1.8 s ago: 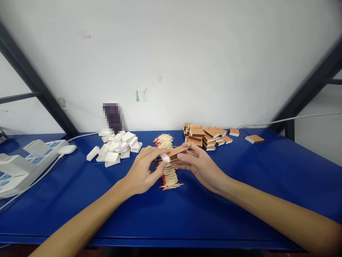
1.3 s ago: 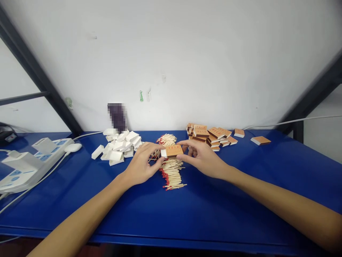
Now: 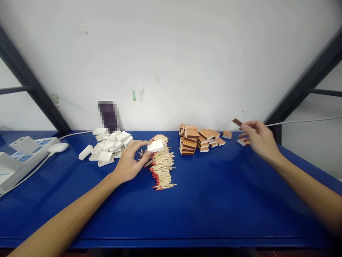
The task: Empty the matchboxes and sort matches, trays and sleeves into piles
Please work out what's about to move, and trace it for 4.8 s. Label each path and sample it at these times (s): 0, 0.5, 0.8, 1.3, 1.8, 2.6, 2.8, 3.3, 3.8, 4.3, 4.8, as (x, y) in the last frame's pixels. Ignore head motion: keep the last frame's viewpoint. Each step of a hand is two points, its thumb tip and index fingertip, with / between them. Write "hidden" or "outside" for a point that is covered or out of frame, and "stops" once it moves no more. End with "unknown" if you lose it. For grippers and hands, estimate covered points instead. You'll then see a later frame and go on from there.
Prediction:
white matchbox tray: (156, 146) (141, 135) (121, 127) (106, 129) (105, 133) hidden hidden hidden hidden hidden hidden
orange matchbox sleeve: (245, 141) (245, 141) (245, 141) (250, 142) (253, 138) (225, 142) (184, 164) (165, 169) (163, 168) (163, 170) (164, 172)
white matchbox tray: hidden hidden hidden hidden hidden (216, 148) (192, 166) (179, 167) (166, 168) (153, 168) (155, 172)
left hand: (149, 151)/(151, 144) (134, 136)/(139, 135) (118, 132)/(119, 128) (102, 130)/(103, 128) (104, 135)/(103, 136) (120, 136)/(125, 133) (144, 157)/(157, 154) (163, 179)/(167, 162) (165, 173)/(169, 165) (167, 175)/(168, 173) (163, 174)/(170, 159)
right hand: (240, 126)/(242, 128) (227, 134)/(231, 140) (244, 137)/(248, 136) (242, 143)/(245, 140) (243, 139)/(246, 137) (211, 152)/(211, 138) (186, 172)/(181, 156) (173, 168)/(162, 158) (171, 167)/(164, 166) (171, 171)/(166, 172) (177, 180)/(170, 161)

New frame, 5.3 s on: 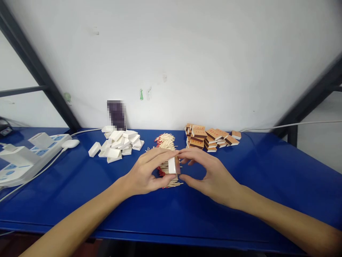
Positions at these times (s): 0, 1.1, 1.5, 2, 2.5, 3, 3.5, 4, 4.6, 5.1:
orange matchbox sleeve: (177, 165) (165, 144) (167, 145) (170, 159) (177, 172) (184, 175) (197, 169) (225, 157) (246, 133) (235, 137)
white matchbox tray: (172, 166) (171, 139) (174, 140) (170, 158) (167, 175) (169, 176) (170, 175) (170, 171) (130, 131) (118, 137)
left hand: (174, 174)/(181, 151) (168, 151)/(167, 142) (169, 152)/(170, 142) (171, 168)/(174, 156) (170, 182)/(173, 171) (165, 182)/(170, 174) (164, 182)/(170, 175) (165, 180)/(170, 169) (131, 137)/(131, 127) (119, 144)/(119, 135)
right hand: (182, 175)/(179, 157) (173, 143)/(172, 141) (175, 144)/(175, 139) (178, 163)/(176, 150) (183, 180)/(176, 166) (190, 182)/(185, 170) (203, 176)/(198, 164) (227, 165)/(226, 154) (241, 137)/(248, 131) (250, 133)/(243, 128)

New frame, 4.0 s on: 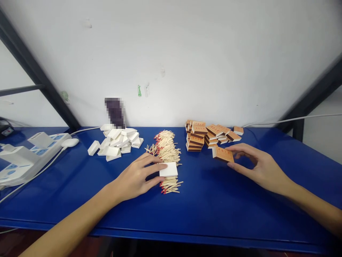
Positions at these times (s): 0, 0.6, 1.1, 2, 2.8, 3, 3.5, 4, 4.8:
orange matchbox sleeve: (223, 154) (244, 130) (235, 133) stops
white matchbox tray: (168, 169) (127, 129) (115, 136) (127, 157) stops
orange matchbox sleeve: (238, 130) hidden hidden (248, 134) (217, 152) (198, 175) (184, 171) (179, 165) (173, 163)
white matchbox tray: hidden hidden hidden hidden (206, 147) (188, 171) (175, 172) (168, 167) (163, 165)
left hand: (163, 178)/(168, 167) (129, 135)/(128, 125) (117, 142)/(117, 133) (173, 202)/(188, 176) (171, 186)/(181, 164) (172, 189)/(181, 166) (177, 179)/(183, 164) (173, 175)/(177, 157) (164, 169)/(170, 161)
right hand: (227, 162)/(226, 151) (242, 133)/(249, 126) (252, 129)/(245, 124) (243, 137)/(243, 134) (221, 157)/(213, 147) (205, 180)/(192, 170) (191, 179)/(182, 164) (184, 172)/(178, 151) (177, 169)/(171, 161)

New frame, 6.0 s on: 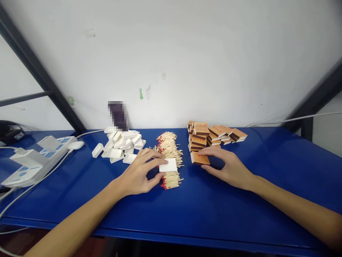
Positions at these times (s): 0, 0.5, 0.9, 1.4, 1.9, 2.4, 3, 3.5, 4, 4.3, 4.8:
orange matchbox sleeve: (200, 158) (202, 161) (204, 160) (205, 158) (208, 156) stops
white matchbox tray: (168, 165) (166, 158) (136, 141) (115, 142) (122, 163) (120, 169) stops
left hand: (162, 171)/(168, 164) (160, 164)/(165, 155) (134, 143)/(138, 130) (115, 139)/(116, 148) (118, 156)/(121, 157) (124, 148)/(126, 160) (145, 142)/(150, 142) (147, 153)/(161, 156) (157, 166)/(165, 168) (157, 160)/(163, 161) (157, 155)/(163, 147)
right hand: (203, 164)/(199, 154) (205, 166)/(200, 159) (208, 164)/(203, 159) (207, 163)/(200, 156) (208, 159)/(203, 158) (203, 168)/(200, 173) (208, 167)/(203, 170) (197, 181)/(194, 186) (182, 185)/(181, 190) (175, 189)/(174, 187) (172, 187)/(171, 187)

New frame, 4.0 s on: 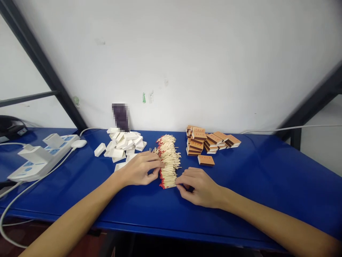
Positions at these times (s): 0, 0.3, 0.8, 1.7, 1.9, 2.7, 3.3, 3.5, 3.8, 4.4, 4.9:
small bunch of red-tipped matches: (169, 186) (169, 186) (168, 185) (169, 191) stops
left hand: (158, 168)/(165, 169) (158, 162)/(163, 163) (158, 158)/(164, 150) (161, 185)/(160, 191) (159, 194)/(163, 191) (162, 197)/(167, 195) (162, 194)/(162, 197) (159, 193)/(162, 196) (161, 194)/(164, 195) (158, 194)/(172, 186) (159, 194)/(170, 187)
right hand: (180, 186)/(178, 190) (173, 189)/(172, 188) (171, 187)/(169, 187) (174, 189)/(173, 190) (175, 191)/(174, 192) stops

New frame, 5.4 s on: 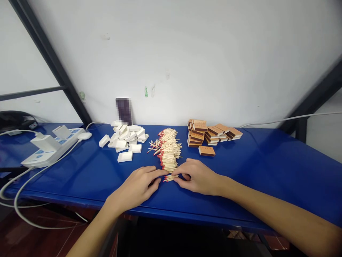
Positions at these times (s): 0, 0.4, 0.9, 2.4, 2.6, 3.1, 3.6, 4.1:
small bunch of red-tipped matches: (169, 178) (170, 180) (171, 182) (171, 184) stops
left hand: (160, 179)/(170, 174) (161, 180)/(167, 177) (164, 182)/(164, 184) (161, 185)/(165, 183) (163, 185)/(167, 183) (164, 186)/(168, 187) (164, 186)/(168, 186) (164, 184)/(169, 183)
right hand: (176, 179)/(174, 182) (177, 180)/(175, 183) (177, 183)/(176, 185) (178, 186)/(179, 189) stops

